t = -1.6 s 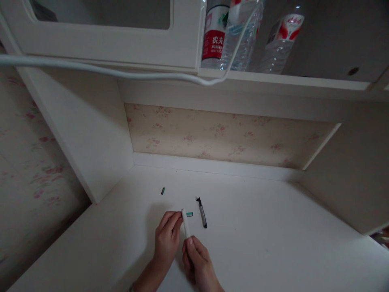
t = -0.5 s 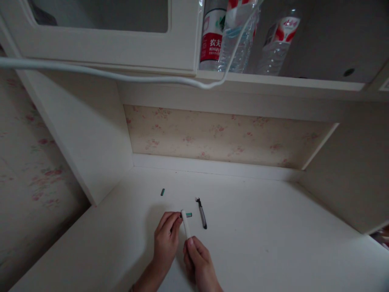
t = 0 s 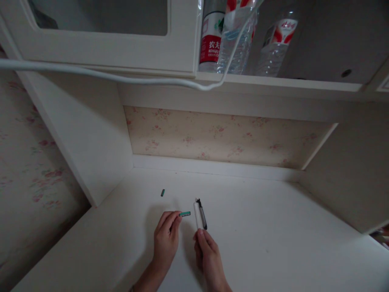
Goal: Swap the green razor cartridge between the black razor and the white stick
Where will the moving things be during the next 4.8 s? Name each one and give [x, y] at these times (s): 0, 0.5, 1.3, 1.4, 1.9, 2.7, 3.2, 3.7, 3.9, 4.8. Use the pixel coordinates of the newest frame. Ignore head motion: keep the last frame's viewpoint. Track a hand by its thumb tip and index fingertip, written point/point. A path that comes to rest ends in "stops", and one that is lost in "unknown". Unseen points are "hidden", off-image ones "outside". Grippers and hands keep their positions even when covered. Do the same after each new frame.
white toothbrush: [199, 227] [242, 213] [266, 222] stops
green razor cartridge: [185, 214] [187, 214] [190, 218] [191, 218] [192, 221] [267, 212] [273, 217] stops
black razor handle: [202, 215] [202, 215] [202, 215] [202, 215] [202, 215] [202, 215] [202, 215] [202, 215] [202, 215] [209, 207]
left hand: [179, 217]/[182, 214] [182, 219]/[184, 215] [185, 221]/[188, 217] [185, 222]/[189, 218] [188, 224]/[192, 220] [194, 228]/[195, 216] [194, 228]/[195, 219] [190, 226]/[196, 219] [187, 224]/[193, 217] [161, 200]/[166, 192]
right hand: [198, 230]/[194, 241] [242, 216]/[241, 212] [260, 220]/[262, 218] [246, 219]/[246, 218] [199, 224]/[195, 217] [269, 214]/[267, 215] [274, 219]/[274, 222] [236, 221]/[234, 226] [212, 215]/[208, 218] [207, 210]/[205, 208]

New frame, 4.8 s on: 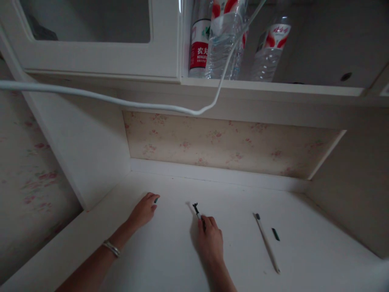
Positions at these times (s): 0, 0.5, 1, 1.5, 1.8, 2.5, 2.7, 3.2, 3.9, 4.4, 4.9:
green razor cartridge: [156, 200] [157, 199] [173, 209] [171, 222] [171, 224] [178, 231] [180, 232] [182, 235] [181, 237] stops
black razor handle: [200, 218] [202, 218] [208, 222] [186, 247] [179, 253] [179, 261] [182, 263] [184, 264] [185, 264] stops
left hand: [154, 206]/[161, 199] [157, 203]/[161, 196] [170, 209]/[174, 204] [168, 223]/[174, 215] [168, 224]/[176, 216] [175, 232]/[182, 223] [177, 234]/[183, 224] [179, 239]/[185, 226] [179, 244]/[184, 226] [179, 250]/[184, 230] [178, 247]/[183, 227]
right hand: [202, 220]/[200, 218] [203, 219]/[201, 217] [207, 222]/[208, 220] [196, 239]/[191, 239] [191, 245]/[189, 238] [191, 246]/[183, 251] [191, 247]/[183, 254] [191, 246]/[184, 254] [190, 247]/[183, 256] [190, 249]/[184, 264] [189, 249]/[183, 263]

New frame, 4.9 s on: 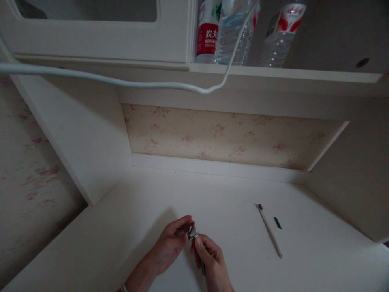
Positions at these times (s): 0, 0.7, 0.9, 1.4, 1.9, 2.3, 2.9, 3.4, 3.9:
green razor cartridge: [190, 230] [189, 236] [189, 238] [189, 226] [194, 224] [194, 224] [193, 222] [240, 203] [251, 206]
black razor handle: [200, 255] [200, 261] [198, 262] [198, 252] [200, 251] [199, 251] [198, 245] [245, 221] [256, 223]
left hand: [186, 237]/[190, 219] [186, 246]/[192, 230] [185, 248]/[192, 231] [186, 232]/[190, 218] [193, 229]/[196, 227] [192, 228]/[196, 227] [191, 226]/[193, 221] [191, 224]/[191, 219] [191, 226]/[193, 224]
right hand: [197, 239]/[191, 252] [197, 241]/[191, 264] [195, 244]/[189, 263] [194, 244]/[189, 243] [198, 234]/[189, 234] [197, 234]/[187, 234] [191, 241]/[189, 227] [244, 220]/[240, 216] [251, 226]/[248, 218]

